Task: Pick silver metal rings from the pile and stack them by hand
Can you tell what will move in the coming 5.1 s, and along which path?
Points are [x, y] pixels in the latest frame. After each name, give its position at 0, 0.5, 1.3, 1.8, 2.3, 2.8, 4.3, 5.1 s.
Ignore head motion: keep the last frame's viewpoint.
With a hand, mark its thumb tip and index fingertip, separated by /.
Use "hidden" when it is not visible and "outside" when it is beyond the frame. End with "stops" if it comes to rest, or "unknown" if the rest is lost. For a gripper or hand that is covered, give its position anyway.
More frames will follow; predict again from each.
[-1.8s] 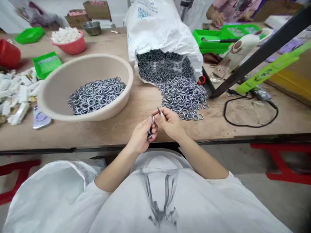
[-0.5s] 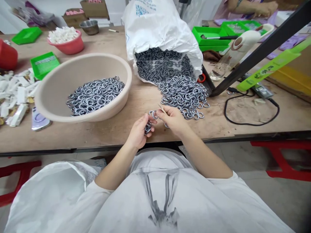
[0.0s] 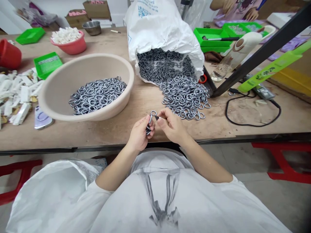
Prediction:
small knife with white handle: [158, 118] [156, 124] [154, 111] [157, 113] [162, 115] [159, 117] [169, 110] [166, 117]
bunch of silver rings: [149, 126] [150, 128] [140, 124] [148, 125] [149, 126] [151, 131] hidden hidden
left hand: [152, 113]/[150, 125] [154, 115]/[151, 125] [142, 114]/[143, 117] [150, 115]/[151, 120] [149, 115]/[153, 124] [155, 118]/[155, 127] unknown
right hand: [156, 118]/[155, 119] [152, 125]/[160, 131] [150, 116]/[154, 112] [151, 116]/[153, 121] [153, 115]/[150, 117] [151, 118]/[151, 121] [163, 112]/[167, 111] [158, 120]/[155, 119]

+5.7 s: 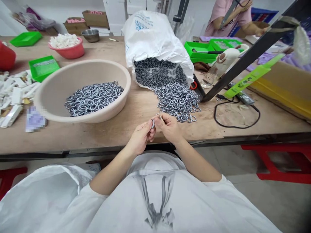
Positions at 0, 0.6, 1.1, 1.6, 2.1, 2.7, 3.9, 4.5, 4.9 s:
small knife with white handle: [161, 118] [154, 128] [161, 112] [159, 112] [157, 117] [156, 118] [154, 128] [154, 131] [166, 119]
bunch of silver rings: [153, 124] [151, 125] [151, 128] [149, 125] [149, 128] [151, 134] [147, 130] [149, 132] [148, 135]
left hand: [155, 120]/[152, 132] [153, 120]/[150, 131] [153, 124]/[152, 136] [147, 120]/[151, 126] [153, 121]/[150, 130] [155, 126]/[151, 136] [151, 121]/[147, 133] [154, 123]/[149, 134] [154, 127]/[150, 136]
right hand: [155, 120]/[154, 124] [151, 130]/[155, 135] [157, 113]/[161, 119] [151, 116]/[152, 121] [151, 121]/[152, 124] [156, 118]/[162, 128] [152, 129]/[159, 136] [151, 134]/[157, 138] [160, 119]/[164, 124]

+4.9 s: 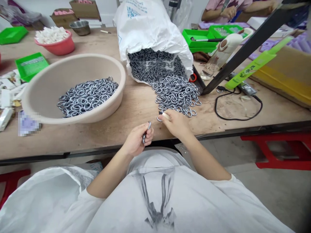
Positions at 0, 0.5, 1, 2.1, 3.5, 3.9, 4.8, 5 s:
small knife with white handle: [165, 115] [161, 116] [156, 122] [166, 116] [155, 129] [171, 114] [160, 118] [159, 116]
bunch of silver rings: [146, 133] [143, 132] [149, 126] [81, 91] hidden hidden hidden hidden
left hand: [152, 124]/[149, 134] [149, 123]/[149, 122] [150, 118]/[150, 126] [91, 90]/[86, 77] [152, 125]/[148, 136] [153, 126]/[156, 125] [157, 124]/[154, 130] [157, 125]/[154, 130]
right hand: [159, 115]/[163, 120] [153, 117]/[155, 121] [149, 125]/[149, 121] [162, 118]/[166, 117] [153, 131]/[159, 139] [164, 116]/[169, 117] [153, 118]/[156, 127] [152, 119]/[156, 124]

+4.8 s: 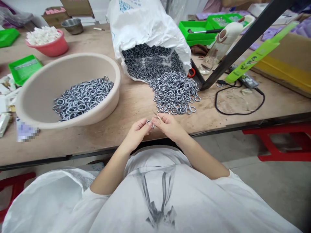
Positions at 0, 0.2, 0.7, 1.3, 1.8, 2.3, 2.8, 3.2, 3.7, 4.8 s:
small knife with white handle: [158, 116] [157, 114] [155, 121] [152, 126] [164, 108] [162, 110] [155, 119] [152, 124] [160, 111] [153, 124]
bunch of silver rings: [149, 124] [155, 128] [148, 132] [148, 125] [147, 129] [144, 124] [149, 123] [147, 127] [143, 126] [147, 129]
left hand: [156, 123]/[153, 129] [156, 124]/[153, 129] [154, 122]/[152, 129] [150, 118]/[149, 130] [152, 122]/[152, 132] [147, 116]/[149, 118] [151, 119]/[151, 128] [149, 118]/[148, 126] [146, 119]/[147, 125] [150, 119]/[148, 129]
right hand: [151, 118]/[155, 126] [150, 118]/[154, 123] [148, 123]/[151, 120] [149, 128]/[154, 134] [159, 109]/[162, 112] [153, 112]/[156, 115] [149, 123]/[149, 119] [149, 129]/[154, 134] [157, 113]/[160, 111] [149, 127]/[159, 135]

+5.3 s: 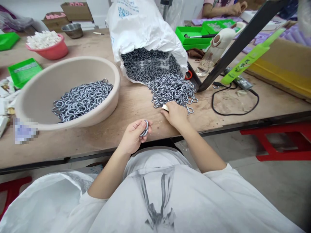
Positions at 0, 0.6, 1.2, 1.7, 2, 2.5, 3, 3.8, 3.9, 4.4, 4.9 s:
small knife with white handle: [165, 107] [165, 108] [158, 114] [157, 114] [148, 125] [149, 126] [150, 123] [158, 117] [158, 118] [152, 126] [161, 111]
bunch of silver rings: [145, 129] [140, 127] [148, 122] [146, 128] [143, 127] [144, 129] [145, 129] [147, 131] [146, 133] [145, 133] [153, 140]
left hand: [149, 122]/[150, 126] [143, 118]/[143, 121] [151, 119]/[150, 126] [151, 120]/[147, 128] [147, 116]/[144, 125] [148, 116]/[146, 127] [150, 118]/[147, 129] [149, 115]/[153, 126] [152, 118]/[153, 128] [151, 121]/[147, 129] [156, 129]/[151, 139]
right hand: [161, 110]/[165, 109] [164, 111]/[165, 109] [150, 119]/[154, 123] [151, 116]/[157, 125] [145, 128]/[152, 130] [146, 129]/[153, 130] [149, 121]/[155, 129] [151, 116]/[151, 122] [150, 118]/[149, 123] [150, 128]/[156, 134] [157, 112]/[162, 121]

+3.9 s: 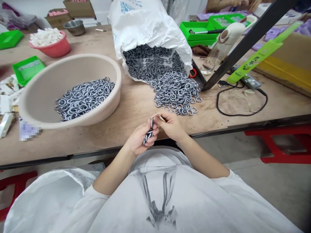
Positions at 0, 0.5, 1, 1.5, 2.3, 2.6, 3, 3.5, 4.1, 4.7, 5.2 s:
small knife with white handle: [160, 118] [154, 127] [163, 111] [165, 110] [154, 127] [154, 127] [177, 111] [170, 115] [158, 125] [176, 108] [167, 115]
bunch of silver rings: [148, 133] [147, 133] [155, 141] [144, 130] [146, 131] [147, 131] [94, 102] hidden hidden hidden hidden
bunch of silver rings: hidden hidden hidden hidden hidden hidden hidden [163, 122] [153, 122] [154, 126] [152, 128]
left hand: [154, 118]/[156, 129] [153, 122]/[149, 129] [159, 130]/[153, 140] [150, 119]/[152, 121] [152, 119]/[148, 127] [154, 121]/[150, 128] [98, 95]/[101, 97] [144, 118]/[143, 116] [153, 116]/[152, 127] [156, 122]/[155, 131] [155, 119]/[156, 123]
right hand: [152, 119]/[151, 123] [152, 128]/[158, 134] [159, 112]/[165, 121] [157, 111]/[159, 116] [150, 130]/[159, 133] [150, 129]/[161, 135] [170, 113]/[175, 115] [163, 117]/[165, 122] [155, 127]/[157, 130] [169, 109]/[172, 111] [161, 115]/[162, 120]

